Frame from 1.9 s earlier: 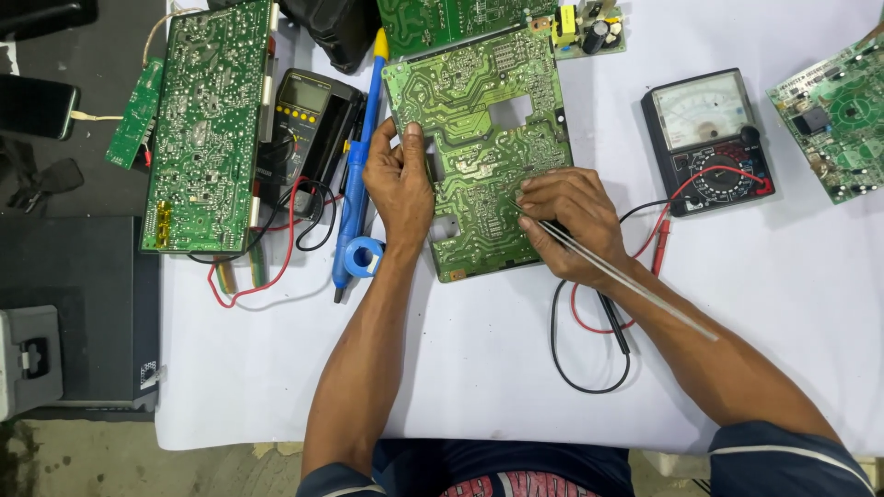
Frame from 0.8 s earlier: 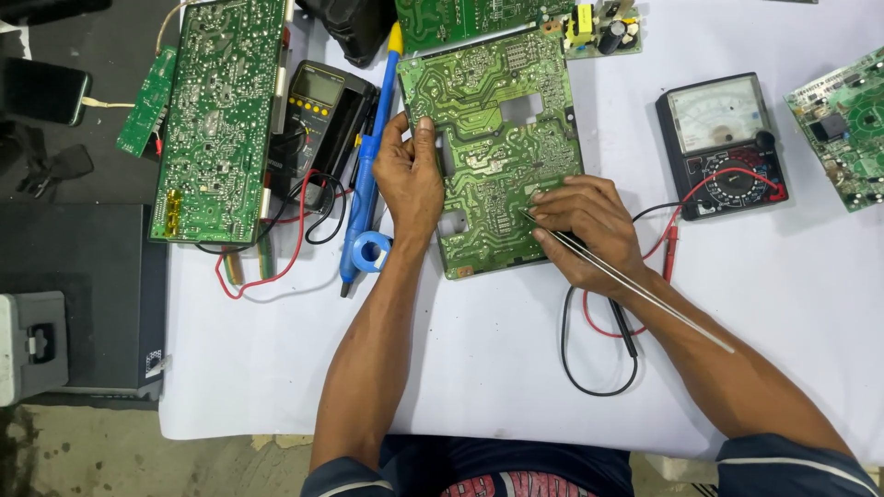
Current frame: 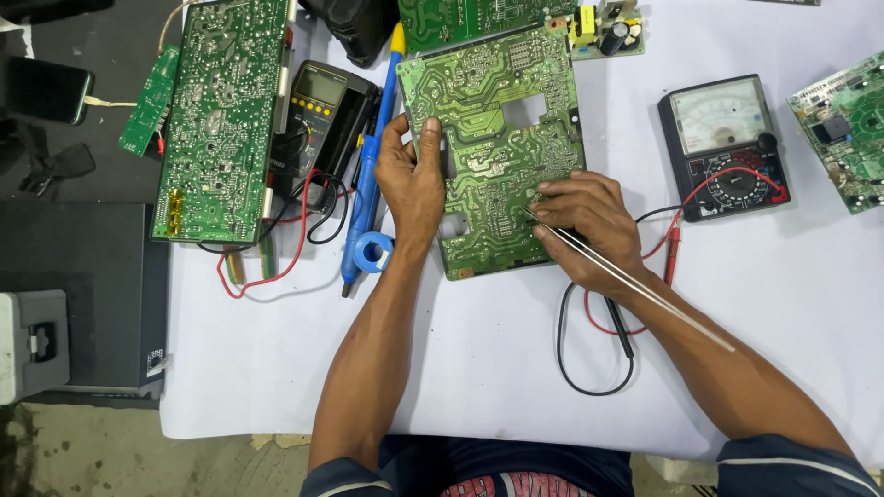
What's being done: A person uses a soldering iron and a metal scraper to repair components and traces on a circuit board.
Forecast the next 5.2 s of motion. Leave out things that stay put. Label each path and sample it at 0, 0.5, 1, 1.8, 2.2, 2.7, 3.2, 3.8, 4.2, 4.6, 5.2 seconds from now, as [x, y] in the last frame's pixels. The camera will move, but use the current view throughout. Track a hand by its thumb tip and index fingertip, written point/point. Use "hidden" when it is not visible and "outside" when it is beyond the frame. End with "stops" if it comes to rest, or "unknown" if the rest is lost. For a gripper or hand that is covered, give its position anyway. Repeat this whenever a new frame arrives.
long metal tweezers (scraper): [630, 282] [611, 278] [612, 265] [611, 265] [602, 267] [606, 271] [604, 268] [624, 259] [616, 265] [613, 264] [616, 274]
right hand: [531, 225]/[536, 223] [529, 206]/[535, 204] [538, 194]/[542, 186] [524, 201]/[530, 194] [521, 203]/[525, 195] [521, 209]/[525, 204] [527, 201]/[529, 193] [552, 183]/[558, 182] [542, 188]/[545, 186] [546, 187]/[550, 189] [519, 222]/[520, 221]

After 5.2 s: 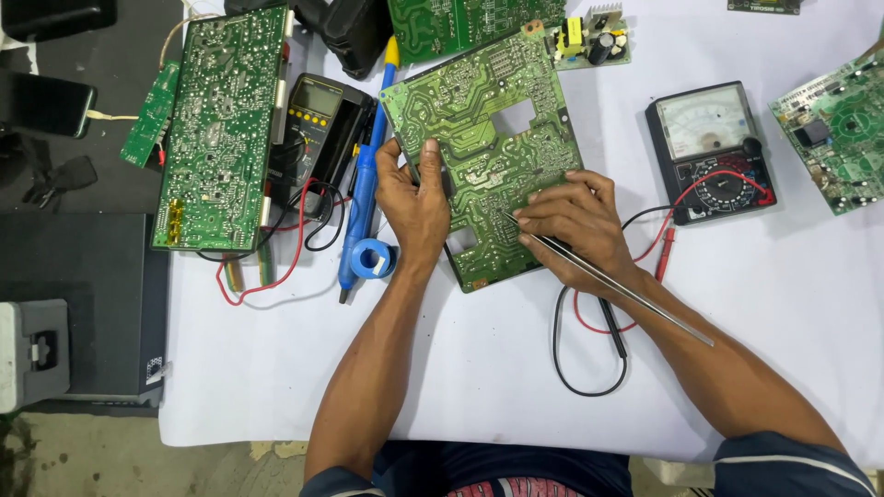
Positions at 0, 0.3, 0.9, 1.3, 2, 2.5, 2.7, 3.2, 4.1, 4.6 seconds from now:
long metal tweezers (scraper): [612, 280] [620, 275] [611, 279] [613, 280] [617, 288] [652, 267] [628, 283] [617, 300] [603, 298] [598, 301]
right hand: [516, 231]/[517, 229] [520, 224]/[523, 219] [517, 230]/[520, 225] [516, 231]/[521, 228] [512, 241]/[517, 241] [546, 211]/[552, 211] [517, 247]/[524, 246] [512, 250]/[519, 248] [513, 238]/[514, 239] [511, 240]/[510, 241]

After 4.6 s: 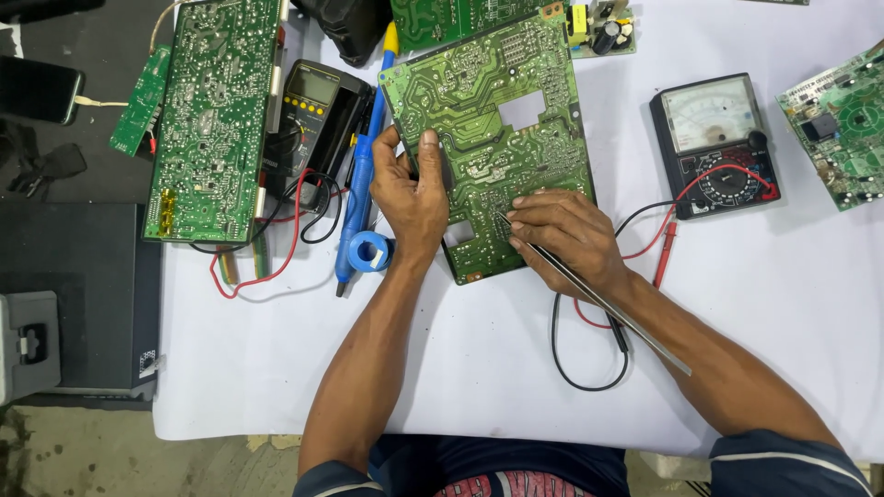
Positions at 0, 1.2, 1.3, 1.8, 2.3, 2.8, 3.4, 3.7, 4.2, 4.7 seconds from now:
long metal tweezers (scraper): [597, 295] [607, 287] [603, 291] [607, 289] [619, 280] [591, 293] [587, 292] [592, 288] [593, 291] [589, 283]

